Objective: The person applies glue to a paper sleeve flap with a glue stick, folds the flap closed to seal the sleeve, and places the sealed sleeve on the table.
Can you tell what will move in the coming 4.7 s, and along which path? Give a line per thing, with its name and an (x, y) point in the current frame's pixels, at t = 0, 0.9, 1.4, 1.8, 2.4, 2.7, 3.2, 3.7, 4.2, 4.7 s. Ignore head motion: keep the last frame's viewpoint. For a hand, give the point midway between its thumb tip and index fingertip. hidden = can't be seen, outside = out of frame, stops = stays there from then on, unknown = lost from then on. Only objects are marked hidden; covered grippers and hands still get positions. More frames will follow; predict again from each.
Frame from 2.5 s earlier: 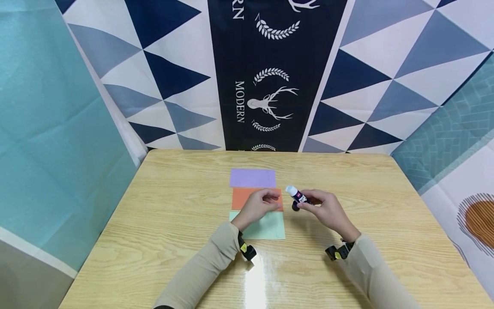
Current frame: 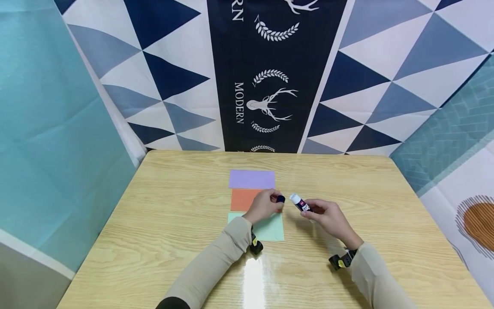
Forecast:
glue stick with white tip: (301, 203) (297, 202) (296, 202) (295, 204) (293, 209) (292, 208) (292, 209) (290, 209) stops
right hand: (310, 208) (306, 206) (304, 207) (304, 208) (301, 212) (299, 210) (298, 211) (297, 211) (293, 211) (292, 211)

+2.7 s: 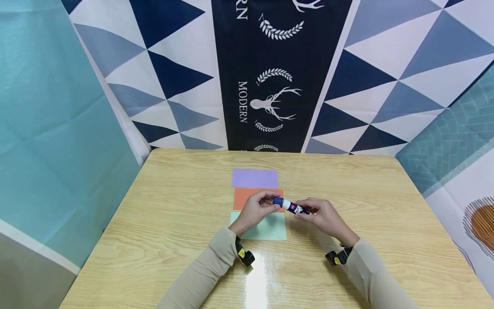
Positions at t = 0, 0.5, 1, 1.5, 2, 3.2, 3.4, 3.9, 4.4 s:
glue stick with white tip: (295, 208) (295, 209) (293, 209) (290, 208) (290, 208) (286, 210) stops
right hand: (302, 210) (301, 211) (300, 211) (296, 211) (295, 210) (291, 213) (290, 213) stops

